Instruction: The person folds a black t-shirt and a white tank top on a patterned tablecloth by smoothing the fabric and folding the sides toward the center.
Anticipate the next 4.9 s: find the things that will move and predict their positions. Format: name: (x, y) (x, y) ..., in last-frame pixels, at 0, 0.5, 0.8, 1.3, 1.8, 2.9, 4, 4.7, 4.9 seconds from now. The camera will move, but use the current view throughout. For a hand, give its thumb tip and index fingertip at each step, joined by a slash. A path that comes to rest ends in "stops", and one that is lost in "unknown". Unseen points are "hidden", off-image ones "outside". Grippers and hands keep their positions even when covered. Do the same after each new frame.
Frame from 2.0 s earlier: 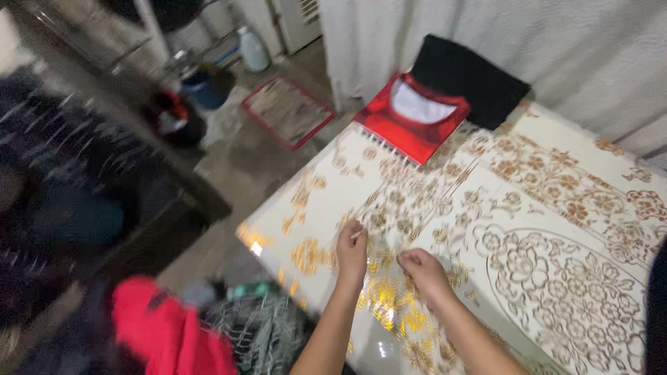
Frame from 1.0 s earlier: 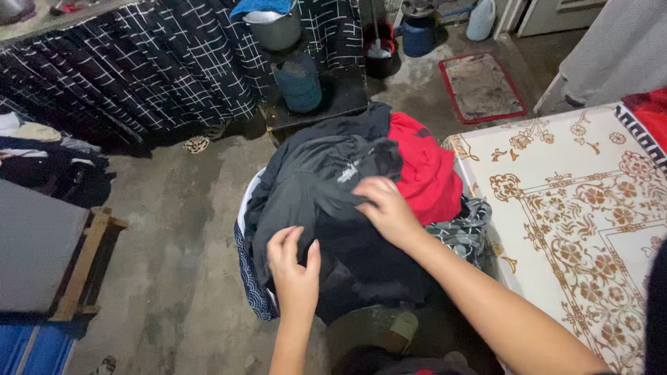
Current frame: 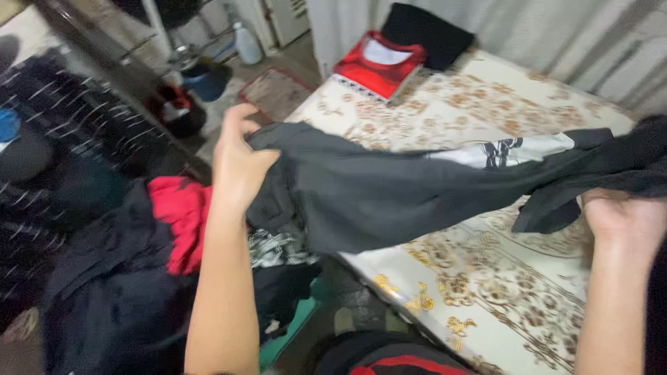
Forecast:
black t-shirt with white print: (417, 190) (512, 249) (480, 250) (485, 245) (500, 271) (494, 244) (573, 248) (516, 257) (513, 260)
left hand: (273, 156)/(251, 114) (388, 141)/(394, 129) (385, 193)/(376, 168) (367, 209)/(363, 207) (324, 226)/(325, 230) (392, 190)/(384, 189) (451, 181)/(456, 171) (417, 255)/(420, 240) (418, 259)/(418, 250)
right hand: (659, 147)/(646, 138) outside outside (613, 335)/(619, 341) outside (618, 293)/outside outside/(666, 237) (538, 284)/(560, 280) (596, 285)/(598, 288)

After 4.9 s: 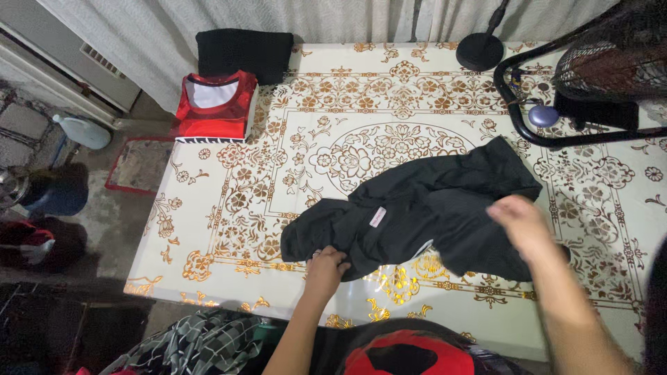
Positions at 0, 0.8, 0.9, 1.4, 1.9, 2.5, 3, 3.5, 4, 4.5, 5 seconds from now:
black t-shirt with white print: (427, 214) (429, 225) (428, 222) (435, 214) (448, 210) (450, 204) (402, 186) (59, 183) (346, 184) (361, 189) (365, 193)
left hand: (347, 267)/(345, 258) (336, 281)/(336, 271) (338, 278)/(338, 275) (320, 228)/(320, 229) (348, 219)/(340, 212) (299, 164)/(301, 170) (215, 193)/(214, 194) unknown
right hand: (488, 209)/(490, 209) (503, 242)/(498, 235) (490, 241)/(485, 228) (508, 214)/(513, 212) (564, 172)/(570, 171) (557, 182)/(557, 165) (459, 106)/(461, 100) outside (438, 75)/(429, 63) (473, 157)/(474, 142) (418, 301)/(421, 280)

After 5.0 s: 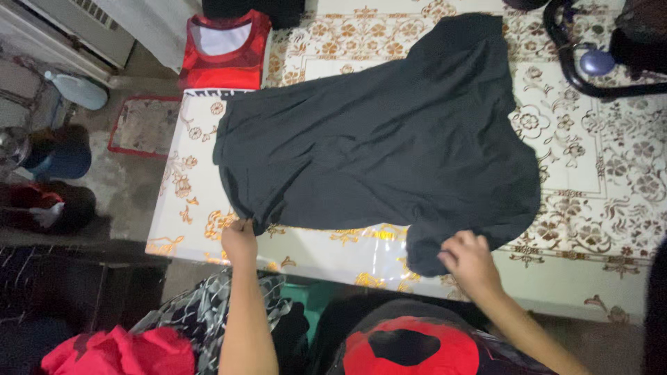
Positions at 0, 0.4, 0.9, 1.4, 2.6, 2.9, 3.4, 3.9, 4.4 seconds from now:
black t-shirt with white print: (386, 151) (379, 154) (387, 165) (384, 172) (382, 185) (384, 188) (391, 158) outside (392, 76)
left hand: (247, 223)/(244, 226) (190, 204)/(195, 208) (239, 240)/(230, 231) (259, 210)/(247, 210) (199, 297)/(188, 280) (197, 292)/(198, 279) (219, 182)/(220, 178) unknown
right hand: (439, 263)/(443, 242) (608, 224)/(610, 217) (598, 284)/(609, 275) (509, 235)/(535, 228) (524, 286)/(537, 276) (512, 269)/(550, 261) (498, 216)/(500, 221) (603, 11)/(605, 8) (612, 155)/(628, 147)

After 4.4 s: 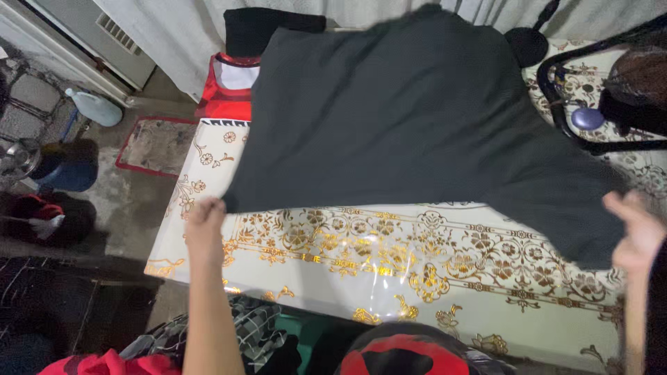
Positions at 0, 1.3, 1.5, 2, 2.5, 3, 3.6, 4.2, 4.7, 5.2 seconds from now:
black t-shirt with white print: (401, 125) (425, 208) (424, 205) (407, 192) (403, 179) (382, 161) (392, 171) (400, 181) (412, 197) (412, 195)
left hand: (221, 208)/(219, 205) (257, 264)/(239, 265) (262, 227)/(247, 228) (268, 126)/(258, 123) (273, 110)/(259, 104) (222, 98)/(220, 98) (263, 99)/(245, 85) (260, 197)/(237, 198) (260, 251)/(244, 253) (256, 273)/(245, 265)
right hand: (605, 207)/(620, 200) (586, 307)/(607, 311) (569, 261)/(589, 256) (479, 105)/(486, 100) (464, 83)/(473, 74) (536, 63)/(541, 55) (468, 70)/(482, 58) (547, 168)/(554, 166) (564, 211)/(581, 213) (577, 300)/(589, 307)

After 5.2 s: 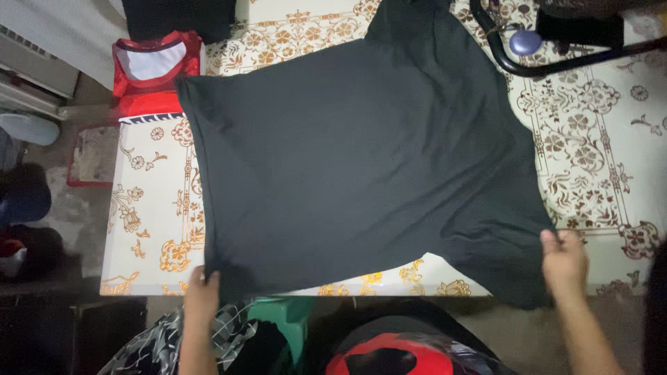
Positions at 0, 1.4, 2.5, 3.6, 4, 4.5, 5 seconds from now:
black t-shirt with white print: (365, 161) (370, 174) (364, 164) (377, 166) (370, 166) (339, 150) (294, 146)
left hand: (221, 273)/(210, 267) (452, 271)/(459, 263) (414, 229)/(399, 207) (257, 255)/(233, 252) (315, 204)/(300, 190) (216, 242)/(203, 245) (249, 242)/(243, 235)
right hand: (541, 234)/(554, 237) (580, 314)/(589, 299) (522, 152)/(522, 146) (527, 158)/(540, 146) (417, 173)/(420, 151) (299, 113)/(290, 108) (206, 118)/(204, 119)

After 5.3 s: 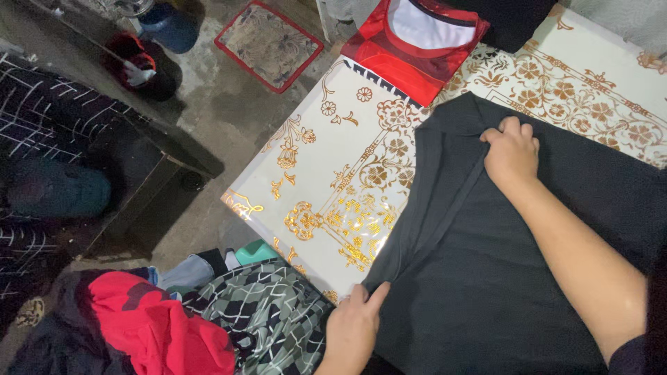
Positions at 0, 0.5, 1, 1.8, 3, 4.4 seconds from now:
black t-shirt with white print: (532, 260) (530, 260) (525, 259) (512, 266) (545, 308) (573, 335)
left hand: (371, 311)/(382, 285) (363, 324)/(354, 312) (357, 321)/(351, 322) (312, 364)/(318, 356) (309, 334)/(317, 310) (319, 278)/(323, 269)
right hand: (491, 147)/(480, 138) (450, 133)/(457, 117) (501, 64)/(501, 62) (518, 42)/(514, 38) outside outside

